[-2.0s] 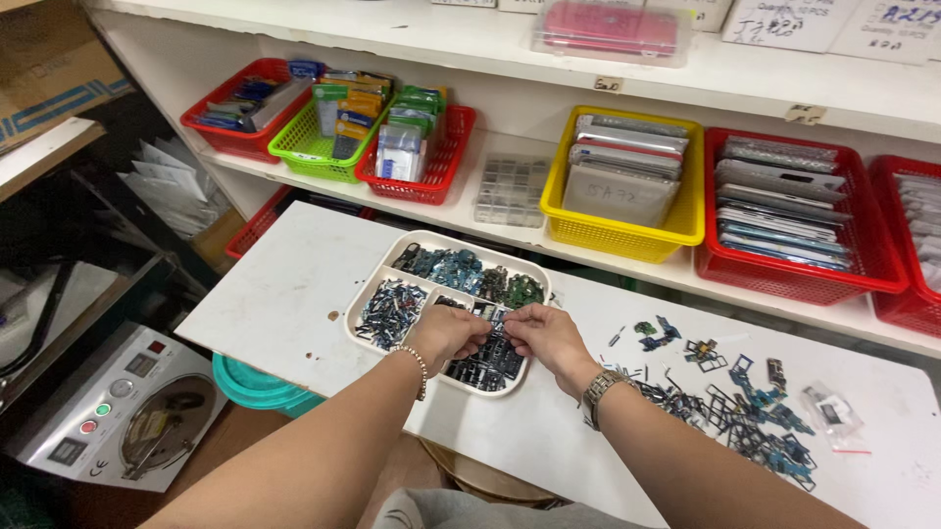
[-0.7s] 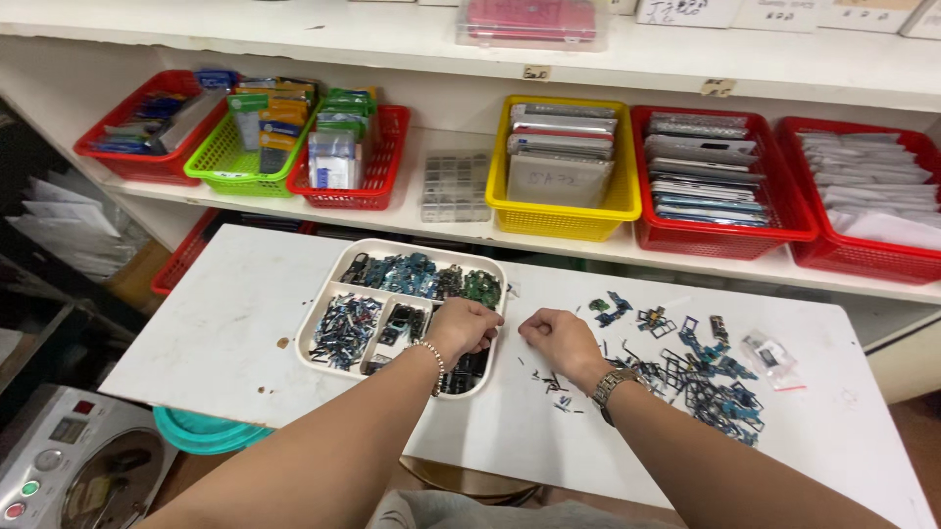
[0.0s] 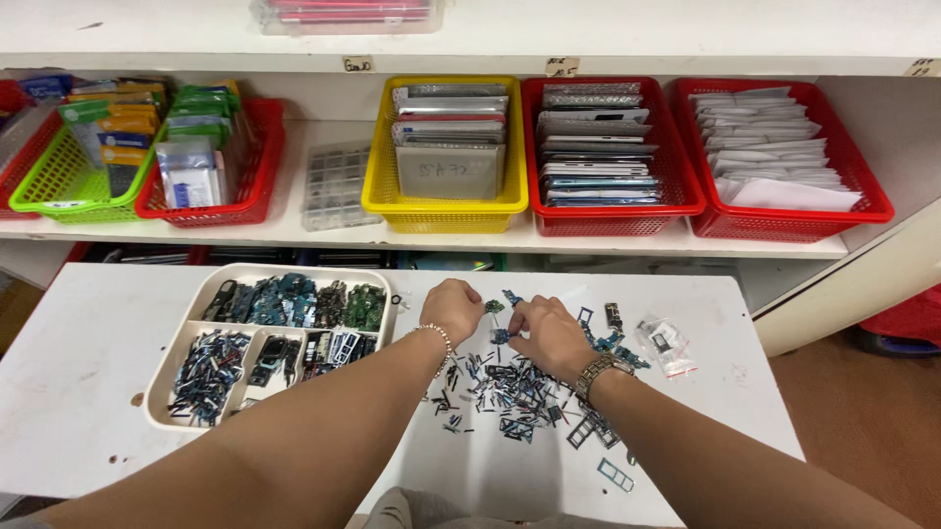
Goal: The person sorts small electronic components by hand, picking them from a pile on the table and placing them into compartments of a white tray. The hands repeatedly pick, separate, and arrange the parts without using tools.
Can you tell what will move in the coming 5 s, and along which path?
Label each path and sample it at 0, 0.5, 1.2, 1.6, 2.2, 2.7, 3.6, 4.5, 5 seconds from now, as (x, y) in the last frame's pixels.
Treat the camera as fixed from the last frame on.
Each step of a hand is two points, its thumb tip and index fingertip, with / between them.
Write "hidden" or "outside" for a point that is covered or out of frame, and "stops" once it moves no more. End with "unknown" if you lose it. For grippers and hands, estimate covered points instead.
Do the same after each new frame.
green circuit board: (493, 307) (490, 310) (495, 338) (454, 332) (353, 304) hidden hidden hidden hidden
blue circuit board: (510, 301) (519, 308) (507, 326) (469, 322) (378, 295) (297, 290) hidden hidden hidden
small blue circuit board: hidden hidden (511, 298) (511, 298) (511, 298) (511, 298) (511, 298) (508, 299) (428, 289)
left hand: (480, 306)/(477, 304) (488, 316)/(483, 309) (490, 343)/(488, 337) (452, 333)/(450, 331) (349, 311)/(352, 308) (305, 299)/(307, 296) (339, 295)/(336, 292) (493, 317)/(491, 305) (427, 292)/(426, 290)
right hand: (515, 346)/(518, 333) (524, 331)/(529, 317) (505, 339)/(507, 341) (464, 334)/(471, 337) (383, 309)/(396, 305) (304, 289)/(314, 278) (357, 303)/(361, 306) (509, 313)/(521, 299) (436, 298)/(439, 296)

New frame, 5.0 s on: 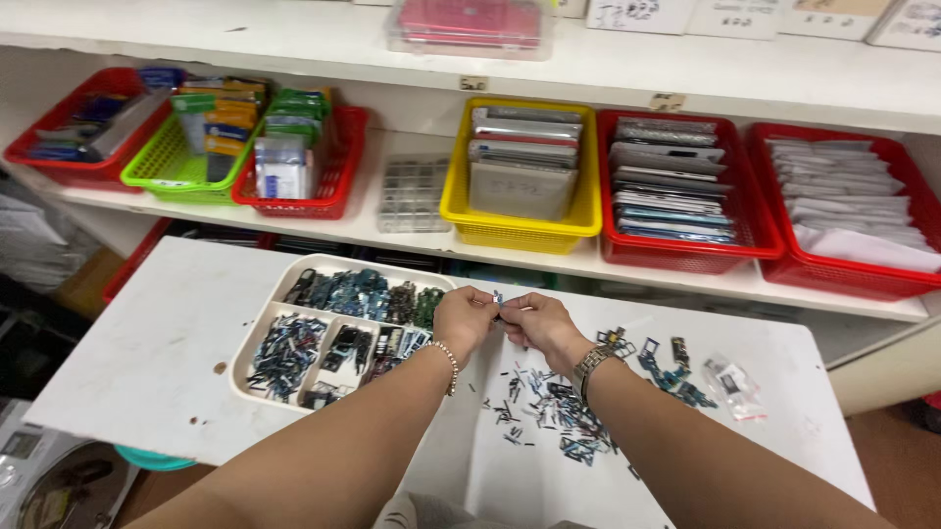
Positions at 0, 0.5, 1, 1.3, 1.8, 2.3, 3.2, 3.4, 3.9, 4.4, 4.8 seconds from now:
small blue circuit board: (498, 303) (372, 282) hidden hidden hidden hidden hidden hidden hidden hidden hidden
left hand: (496, 306)/(494, 304) (357, 313)/(353, 286) (349, 320)/(346, 292) (359, 325)/(361, 303) (453, 345)/(455, 336) (535, 401)/(528, 386) (531, 402)/(524, 393) (537, 399)/(529, 389) (541, 387)/(537, 379) (541, 365)/(543, 369) (518, 352)/(517, 364)
right hand: (504, 312)/(506, 311) (385, 287)/(390, 278) (365, 282)/(362, 274) (371, 280)/(370, 273) (465, 321)/(460, 319) (559, 387)/(548, 373) (595, 406)/(595, 397) (566, 393)/(566, 377) (560, 391)/(564, 381) (591, 367)/(589, 370) (553, 371)/(548, 368)

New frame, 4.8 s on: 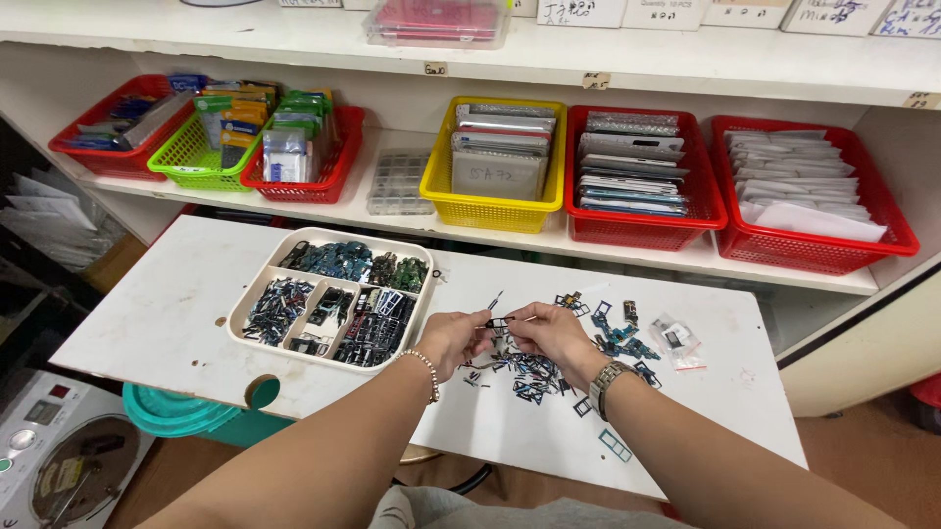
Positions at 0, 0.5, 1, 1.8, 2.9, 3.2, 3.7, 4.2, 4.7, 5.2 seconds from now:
black SIM tray: (498, 323) (426, 313) hidden hidden hidden hidden hidden hidden hidden hidden
bunch of small side buttons: hidden hidden hidden (467, 328) (467, 328) (467, 328) (495, 340) (476, 350) (488, 351) (449, 318)
left hand: (486, 316)/(485, 327) (425, 319)/(425, 318) (393, 333)/(391, 328) (464, 348)/(464, 341) (439, 345)/(437, 339) (459, 346)/(457, 332) (481, 378)/(471, 340) (470, 372)/(459, 344) (481, 349)/(480, 347) (441, 311)/(448, 315)
right hand: (511, 327)/(509, 326) (433, 321)/(436, 322) (420, 320)/(423, 325) (520, 345)/(520, 338) (496, 303)/(484, 295) (484, 328)/(476, 323) (507, 366)/(503, 334) (495, 358)/(495, 353) (495, 354)/(506, 347) (452, 310)/(458, 322)

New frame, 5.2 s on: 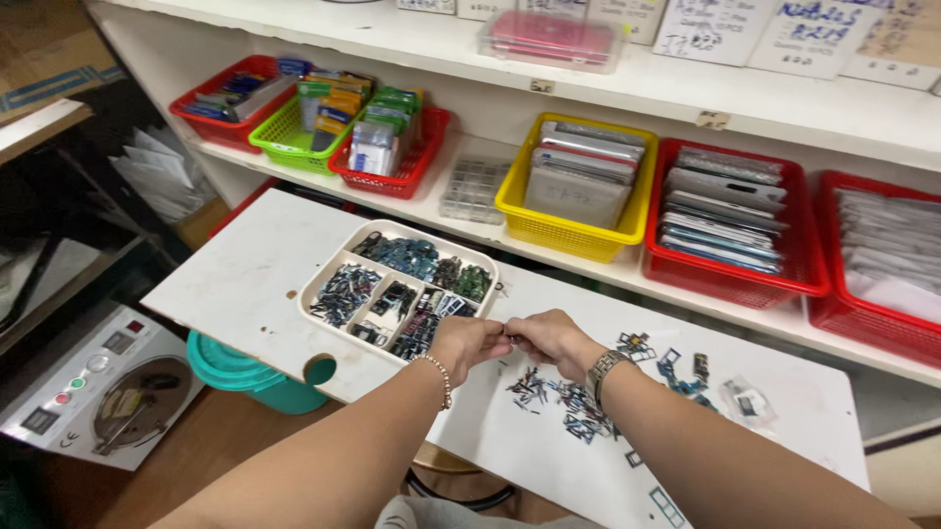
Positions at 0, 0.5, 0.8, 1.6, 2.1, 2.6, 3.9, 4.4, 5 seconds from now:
bunch of small side buttons: (507, 336) (368, 294) (327, 290) (338, 284) (338, 284) (338, 284) hidden hidden hidden
dark SIM tray: hidden hidden hidden hidden hidden hidden hidden (620, 376) (601, 350)
left hand: (496, 325)/(502, 331) (364, 287)/(370, 293) (326, 289)/(332, 294) (330, 295)/(332, 293) (459, 296)/(460, 296) (573, 380)/(581, 370) (598, 382)/(599, 378) (612, 386)/(609, 375) (594, 360)/(594, 352)
right hand: (508, 327)/(512, 341) (372, 286)/(375, 295) (338, 297)/(348, 304) (341, 295)/(352, 296) (476, 295)/(475, 304) (620, 379)/(623, 374) (635, 394)/(648, 385) (625, 382)/(631, 376) (615, 354)/(616, 352)

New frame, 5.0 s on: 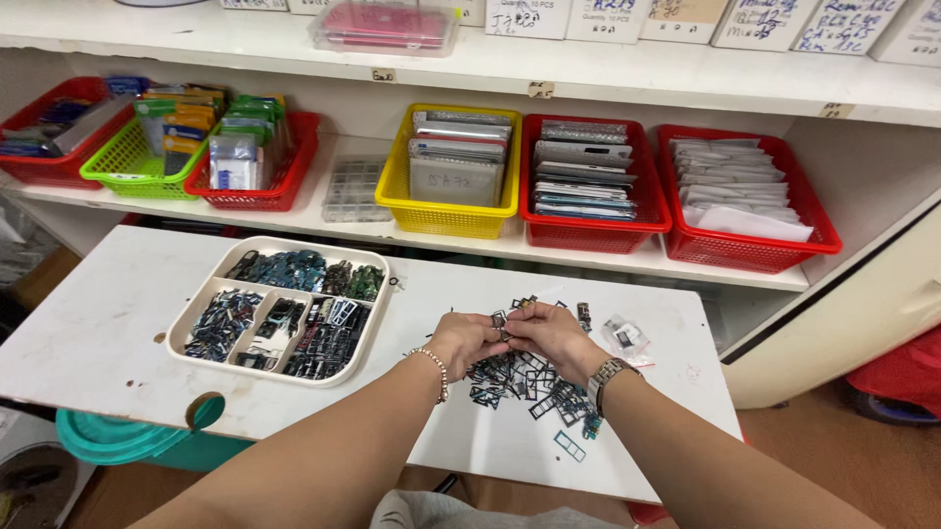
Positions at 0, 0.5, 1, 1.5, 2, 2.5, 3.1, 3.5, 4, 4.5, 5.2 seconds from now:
dark SIM tray: (500, 323) (419, 322) (374, 326) (329, 331) hidden hidden hidden hidden hidden hidden hidden
bunch of black SIM trays: hidden hidden hidden hidden hidden hidden (498, 356) (507, 340) (486, 343) (500, 337) (430, 328)
left hand: (497, 334)/(496, 327) (418, 324)/(413, 319) (324, 337)/(320, 328) (322, 321)/(323, 318) (425, 331)/(426, 330) (481, 378)/(495, 364) (496, 352)/(499, 359) (507, 338)/(504, 342) (481, 349)/(481, 347) (489, 343)/(491, 331) (425, 330)/(427, 327)
right hand: (510, 323)/(513, 322) (424, 324)/(428, 314) (361, 333)/(366, 330) (334, 340)/(337, 333) (468, 339)/(473, 339) (527, 364)/(540, 355) (532, 353)/(537, 353) (534, 345)/(530, 345) (527, 376)/(533, 367) (512, 338)/(512, 335) (434, 326)/(432, 321)

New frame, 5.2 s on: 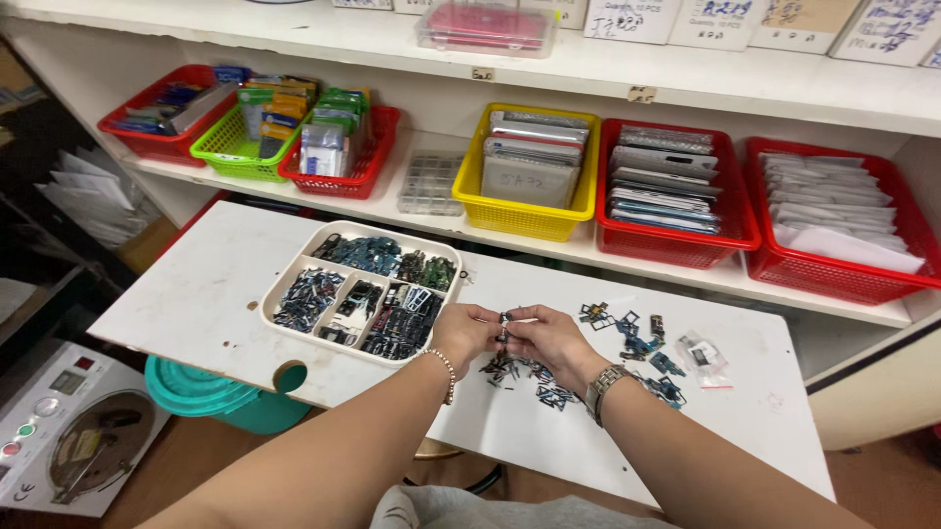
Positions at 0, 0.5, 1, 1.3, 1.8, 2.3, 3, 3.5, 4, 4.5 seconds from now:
bunch of black SIM trays: (504, 325) (409, 311) (383, 311) (385, 310) (395, 320) (395, 320) hidden hidden hidden hidden
black SIM tray frame: hidden hidden hidden hidden hidden hidden (559, 341) (573, 340) (576, 341) (582, 339)
left hand: (499, 326)/(500, 323) (400, 312)/(398, 308) (371, 319)/(370, 311) (376, 325)/(371, 315) (467, 325)/(468, 321) (548, 369)/(553, 364) (559, 341)/(558, 342) (565, 334)/(566, 333) (565, 335)/(566, 333) (569, 343)/(570, 345)
right hand: (511, 323)/(508, 318) (416, 302)/(419, 305) (391, 303)/(393, 302) (391, 296)/(392, 295) (495, 320)/(497, 325) (590, 365)/(590, 348) (591, 336)/(591, 329) (615, 324)/(618, 311) (603, 334)/(595, 318) (606, 390)/(615, 369)

